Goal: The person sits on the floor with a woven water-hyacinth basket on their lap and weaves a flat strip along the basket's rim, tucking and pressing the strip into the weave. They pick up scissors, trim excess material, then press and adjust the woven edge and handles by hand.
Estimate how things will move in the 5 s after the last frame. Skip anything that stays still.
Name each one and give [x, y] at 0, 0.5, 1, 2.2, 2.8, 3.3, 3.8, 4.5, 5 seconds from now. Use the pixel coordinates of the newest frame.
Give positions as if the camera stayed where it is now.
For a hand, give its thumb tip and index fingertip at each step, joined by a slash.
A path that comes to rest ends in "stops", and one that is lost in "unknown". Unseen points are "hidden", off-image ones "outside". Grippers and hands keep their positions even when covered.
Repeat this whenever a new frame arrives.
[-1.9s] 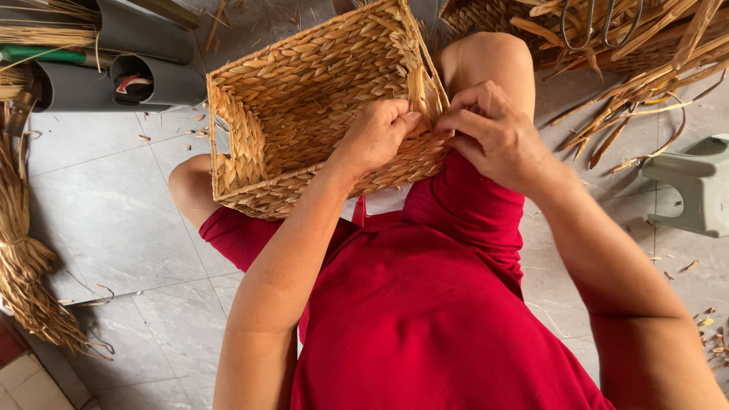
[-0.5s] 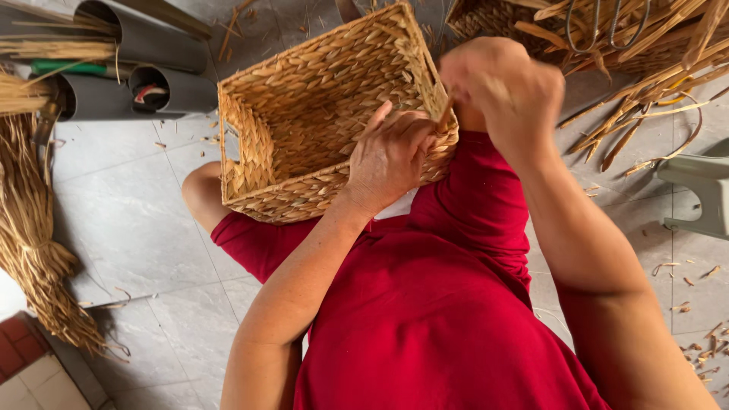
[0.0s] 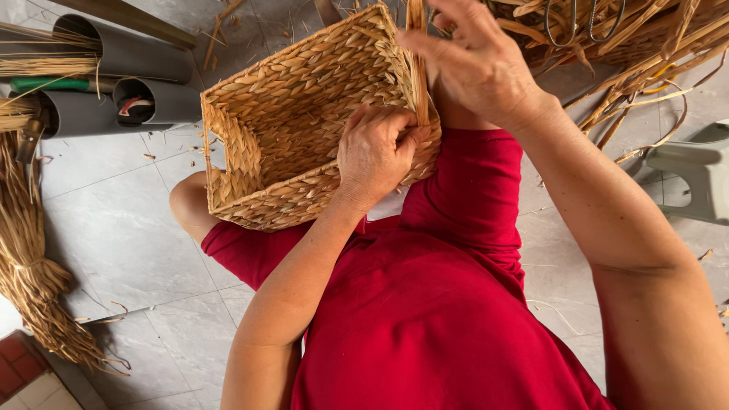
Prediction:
flat water-hyacinth strip: [418, 63] [423, 100] [416, 107] [457, 146] [458, 74] [432, 93] [423, 110] [425, 116] [431, 112]
left hand: [426, 130]/[413, 127] [421, 132]/[409, 129] [426, 137]/[403, 112] [424, 136]/[417, 122] [432, 129]/[417, 121] [424, 132]/[413, 122] [424, 134]/[403, 117] [427, 141]/[407, 123] [426, 129]/[412, 130]
right hand: [441, 53]/[412, 38] [429, 82]/[414, 76] [431, 91]/[400, 82] [459, 153]/[452, 138] [474, 46]/outside [442, 69]/[422, 60] [425, 93]/[404, 90] [427, 111]/[395, 101] [459, 133]/[452, 105]

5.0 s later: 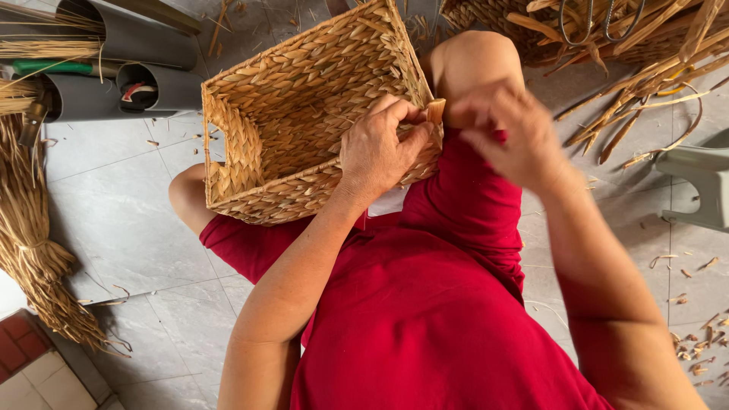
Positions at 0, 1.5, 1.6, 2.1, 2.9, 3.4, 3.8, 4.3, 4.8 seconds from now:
rectangular woven basket: [317, 114] [326, 105] [327, 104] [352, 146] [351, 254] [342, 239] [334, 229] [335, 231] [344, 224]
flat water-hyacinth strip: [435, 110] [462, 131] [464, 127] [409, 161] [348, 250] [322, 242] [321, 238] [319, 247] [324, 246]
left hand: [430, 128]/[416, 128] [429, 133]/[422, 126] [427, 134]/[419, 128] [389, 203]/[385, 190] [339, 256]/[332, 247] [333, 255]/[313, 242] [335, 258]/[302, 245] [334, 261]/[297, 266] [331, 282]/[321, 286]
right hand: [462, 133]/[457, 105] [502, 127]/[490, 128] [503, 121]/[490, 122] [405, 132]/[403, 125] [377, 232]/[348, 232] [331, 229]/[317, 225] [327, 226]/[315, 221] [330, 236]/[322, 224] [334, 232]/[325, 227]

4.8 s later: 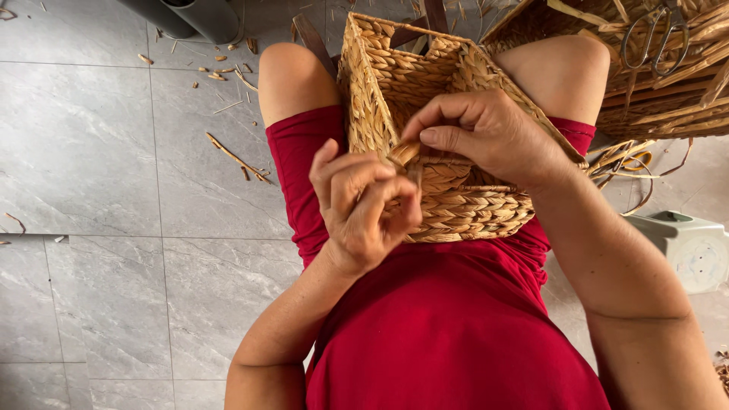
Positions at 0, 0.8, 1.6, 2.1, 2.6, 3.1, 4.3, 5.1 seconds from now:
rectangular woven basket: [439, 131] [438, 125] [436, 126] [416, 134] [434, 117] [442, 110] [426, 110] [424, 112]
flat water-hyacinth strip: [403, 154] [420, 184] [426, 208] [513, 154] [534, 143] [549, 148] [526, 106] [524, 108]
left hand: [418, 183]/[405, 184] [396, 161]/[396, 146] [394, 168]/[415, 149] [442, 131]/[437, 125] [492, 137]/[505, 120] [510, 124]/[509, 116] [515, 121]/[507, 108] [511, 120]/[507, 108]
right hand: [424, 138]/[413, 131] [418, 192]/[422, 189] [445, 225]/[442, 213] [541, 167]/[539, 157] [569, 146]/[560, 146] [579, 155]/[567, 151] [545, 113]/[552, 96] [552, 119]/[557, 107]

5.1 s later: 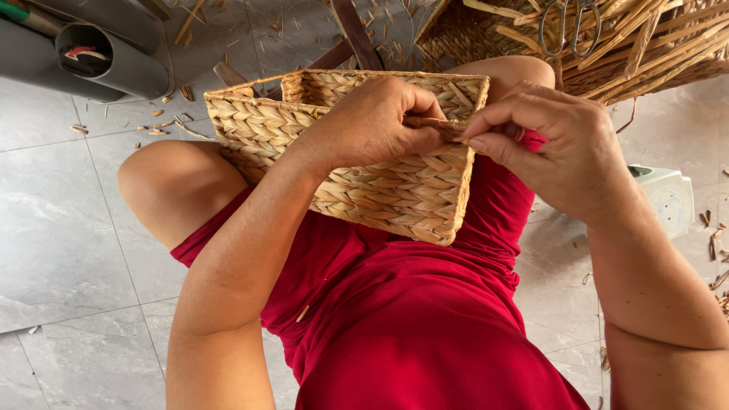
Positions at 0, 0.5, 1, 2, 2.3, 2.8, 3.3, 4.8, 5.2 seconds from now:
rectangular woven basket: [357, 154] [351, 154] [352, 151] [351, 142] [354, 140] [354, 143] [355, 141] [355, 129] [349, 123]
flat water-hyacinth strip: [451, 132] [436, 117] hidden hidden hidden hidden hidden hidden hidden
left hand: [442, 146]/[438, 130] [446, 132]/[434, 126] [426, 110]/[436, 119] [445, 127]/[453, 128] [443, 121]/[463, 125] [435, 120]/[440, 123] [411, 114]/[419, 118] [375, 142]/[363, 134] [391, 120]/[381, 115]
right hand: [479, 140]/[481, 129] [460, 134]/[465, 115] [445, 137]/[450, 117] [450, 136]/[439, 107] [446, 130]/[441, 87] [475, 128]/[468, 77] [470, 132]/[455, 89] [434, 131]/[444, 110] [410, 132]/[418, 100]

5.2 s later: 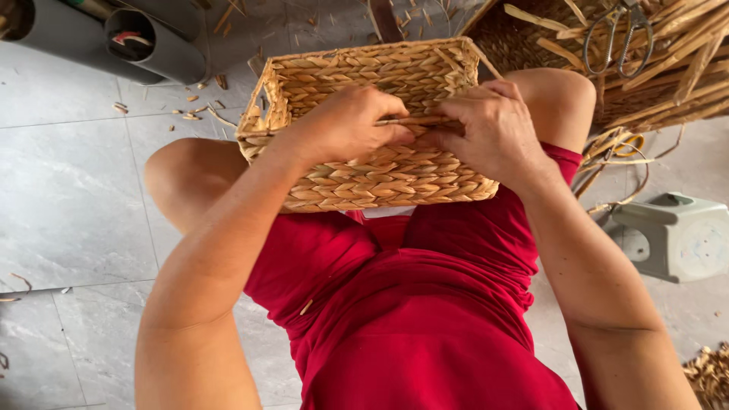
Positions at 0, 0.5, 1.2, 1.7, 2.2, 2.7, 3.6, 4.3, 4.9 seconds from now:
rectangular woven basket: [370, 128] [391, 126] [388, 129] [382, 122] [379, 130] [346, 101] [323, 84] [397, 13] [427, 169]
left hand: [413, 129]/[404, 122] [343, 152]/[314, 141] [291, 91]/[285, 110] [456, 138]/[427, 116] [273, 86]/[241, 63] [208, 178]/[174, 126] [179, 285]/[126, 280] [272, 297]/[259, 330] [190, 194]/[216, 124]
right hand: [431, 141]/[443, 110] [388, 146]/[404, 113] [507, 136]/[531, 91] [470, 131]/[504, 84] [529, 131]/[495, 99] [601, 150]/[528, 89] outside outside outside

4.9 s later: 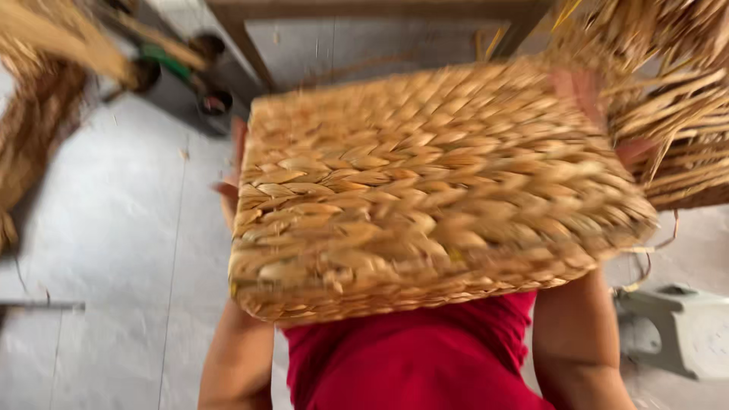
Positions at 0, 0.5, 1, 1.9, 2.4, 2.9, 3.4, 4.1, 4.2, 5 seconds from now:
rectangular woven basket: [427, 191] [425, 208] outside outside outside [710, 144] [382, 163] [394, 165] stops
metal loop-handled scissors: [595, 127] [595, 127] [595, 127] [595, 127] [595, 127] [595, 127] [595, 127] [595, 127] [595, 127] [582, 141]
left hand: [252, 183]/[279, 143] [250, 164]/[307, 149] [686, 30]/[716, 39] [691, 161]/outside outside [721, 150]/outside [413, 140]/[426, 126] [308, 164]/[253, 108] stops
right hand: [650, 125]/[574, 92] [571, 156]/[510, 150] outside outside outside outside [500, 213]/[514, 174] [517, 199]/[529, 164] [516, 197]/[529, 164] [578, 163]/[593, 138]

